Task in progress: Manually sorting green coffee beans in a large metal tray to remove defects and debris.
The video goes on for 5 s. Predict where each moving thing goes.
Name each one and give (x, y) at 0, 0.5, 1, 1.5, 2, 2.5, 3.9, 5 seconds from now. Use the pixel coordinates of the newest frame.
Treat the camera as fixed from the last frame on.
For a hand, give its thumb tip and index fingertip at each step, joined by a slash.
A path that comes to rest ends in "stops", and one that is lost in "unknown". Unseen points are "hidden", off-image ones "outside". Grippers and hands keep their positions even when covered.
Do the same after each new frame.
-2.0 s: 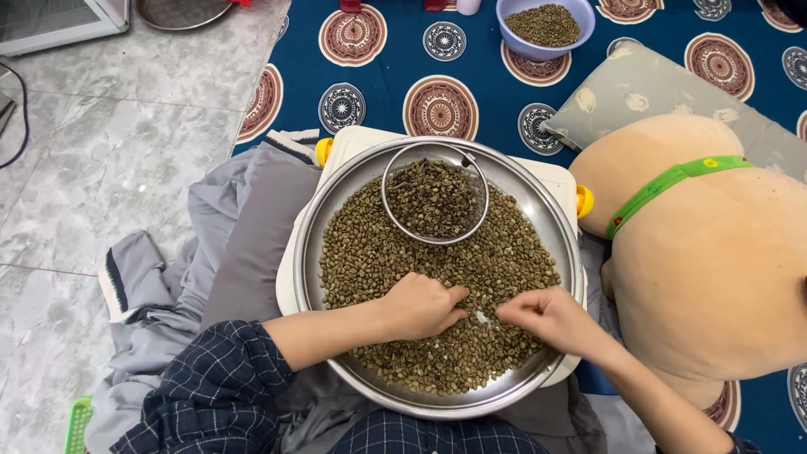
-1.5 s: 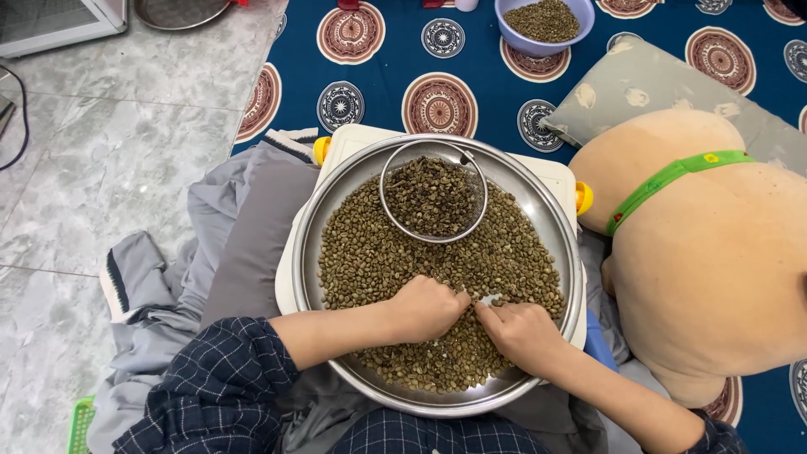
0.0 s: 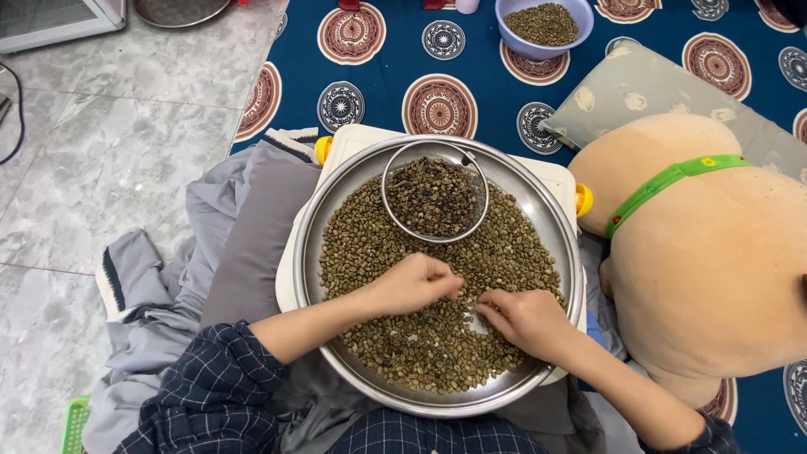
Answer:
left hand: (454, 283)/(452, 297) (452, 303)/(449, 298) (452, 291)/(452, 290) (443, 278)/(433, 290) (450, 256)/(424, 281) (448, 267)/(465, 270) (465, 285)/(468, 281) (429, 193)/(438, 192)
right hand: (488, 308)/(485, 298) (477, 309)/(470, 297) (488, 300)/(482, 288) (479, 320)/(479, 292) (472, 306)/(465, 296) (518, 256)/(541, 287) (485, 294)/(482, 284) (443, 184)/(429, 182)

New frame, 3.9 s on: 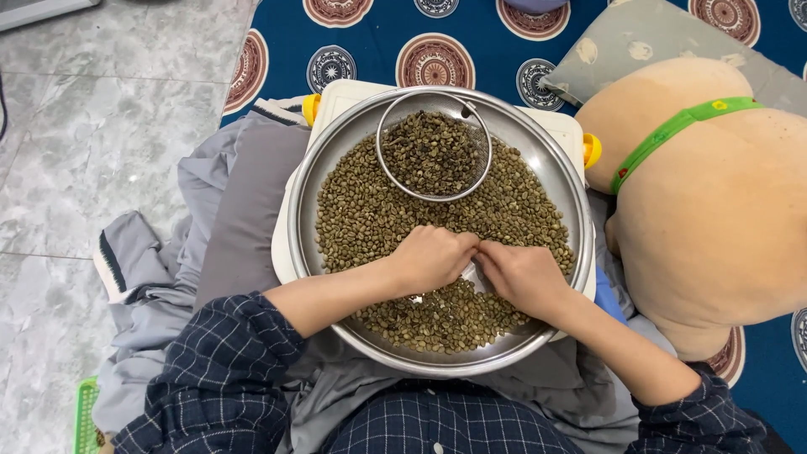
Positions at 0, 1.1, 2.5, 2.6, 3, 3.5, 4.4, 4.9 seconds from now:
left hand: (464, 248)/(468, 245) (423, 154)/(432, 152) (424, 158)/(446, 157) (424, 159)/(444, 157) (396, 148)/(414, 144) (376, 209)/(418, 198) (346, 236)/(372, 209) (343, 242)/(370, 214)
right hand: (486, 256)/(482, 247) (437, 143)/(423, 143) (395, 261)/(407, 228) (382, 287)/(395, 238) (372, 274)/(391, 269) (387, 199)/(392, 225) (379, 222)/(368, 219) (378, 239)/(371, 234)

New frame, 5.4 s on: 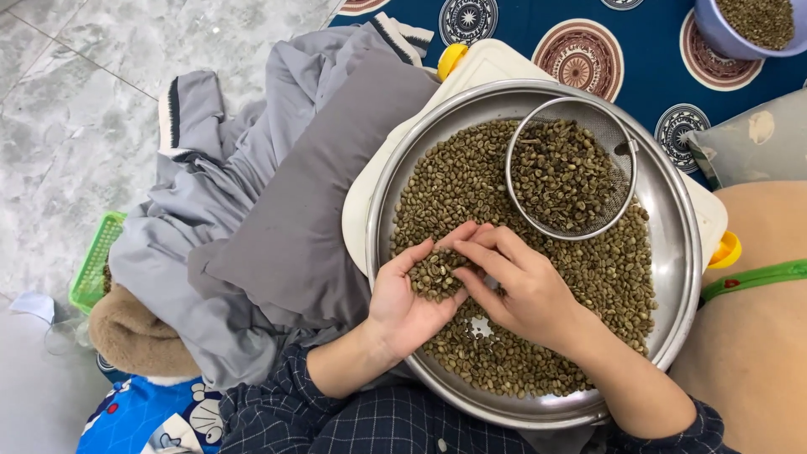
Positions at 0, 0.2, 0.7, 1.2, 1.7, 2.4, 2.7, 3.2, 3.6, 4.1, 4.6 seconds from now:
right hand: (462, 264)/(454, 242) (462, 263)/(454, 249) (462, 284)/(455, 266) (467, 272)/(458, 269) (453, 282)/(442, 267) (445, 300)/(433, 277) (452, 318)/(446, 310) (450, 331)/(430, 300) (442, 340)/(429, 301) (439, 339)/(433, 308) (434, 340)/(428, 298)

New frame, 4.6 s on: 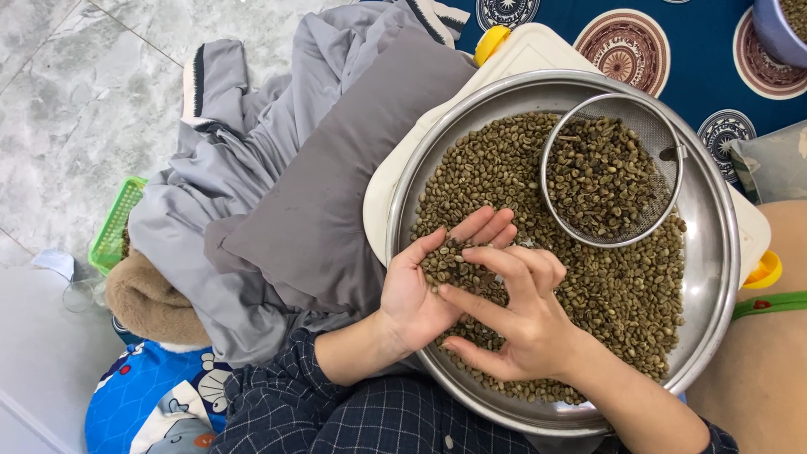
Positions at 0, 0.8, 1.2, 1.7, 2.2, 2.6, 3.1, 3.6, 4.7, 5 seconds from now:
left hand: (444, 235)/(493, 210) (448, 238)/(498, 214) (453, 244)/(502, 227) (452, 239)/(503, 221) (450, 236)/(501, 216) (445, 235)/(497, 212) (445, 236)/(497, 214) (446, 237)/(498, 214) (441, 234)/(490, 207) (442, 234)/(492, 206)
right hand: (449, 338)/(445, 294) (466, 295)/(460, 286) (468, 309)/(454, 286) (462, 294)/(452, 276) (477, 319)/(448, 304) (485, 314)/(459, 308) (477, 316)/(447, 293) (476, 317)/(446, 295) (455, 330)/(459, 302) (463, 325)/(481, 319)

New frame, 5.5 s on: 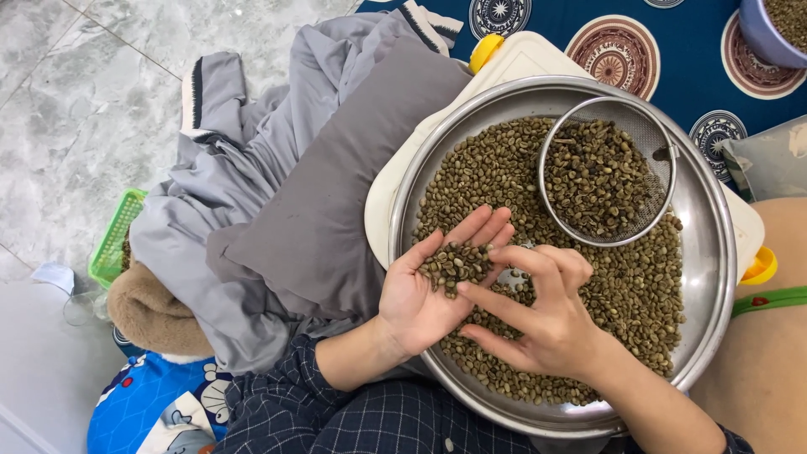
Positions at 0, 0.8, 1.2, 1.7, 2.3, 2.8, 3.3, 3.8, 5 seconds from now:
left hand: (441, 236)/(489, 206) (440, 236)/(488, 208) (448, 241)/(496, 216) (437, 237)/(483, 206) (439, 236)/(485, 208) (443, 239)/(491, 211) (444, 241)/(491, 212) (441, 240)/(488, 211) (455, 248)/(502, 231)
right hand: (466, 323)/(466, 292) (465, 316)/(464, 291) (463, 312)/(473, 294) (477, 317)/(476, 295) (473, 317)/(467, 294) (467, 318)/(460, 290) (466, 319)/(460, 287) (467, 321)/(468, 296) (454, 311)/(452, 298)

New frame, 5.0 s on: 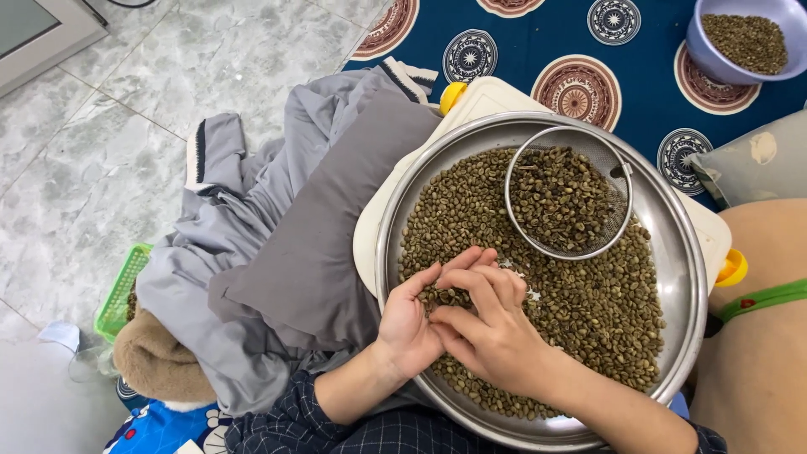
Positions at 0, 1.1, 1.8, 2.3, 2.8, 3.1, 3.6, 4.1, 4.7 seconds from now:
handful of green coffee beans: (444, 296) (433, 285) (436, 288) (435, 288) (431, 281) (444, 269) (456, 247) (451, 259) (446, 259)
left hand: (437, 270)/(479, 251) (417, 261)/(454, 232) (418, 262)/(456, 234) (420, 259)/(456, 233) (414, 251)/(450, 225) (427, 236)/(467, 212) (441, 215)/(483, 194) (439, 229)/(478, 209) (432, 225)/(471, 204)
right hand: (439, 328)/(436, 315) outside (479, 284)/(465, 265) (468, 278)/(461, 263) (486, 271)/(481, 264) (536, 247)/(522, 244) (495, 256)/(487, 237) (486, 257)/(479, 253) (502, 260)/(494, 241)

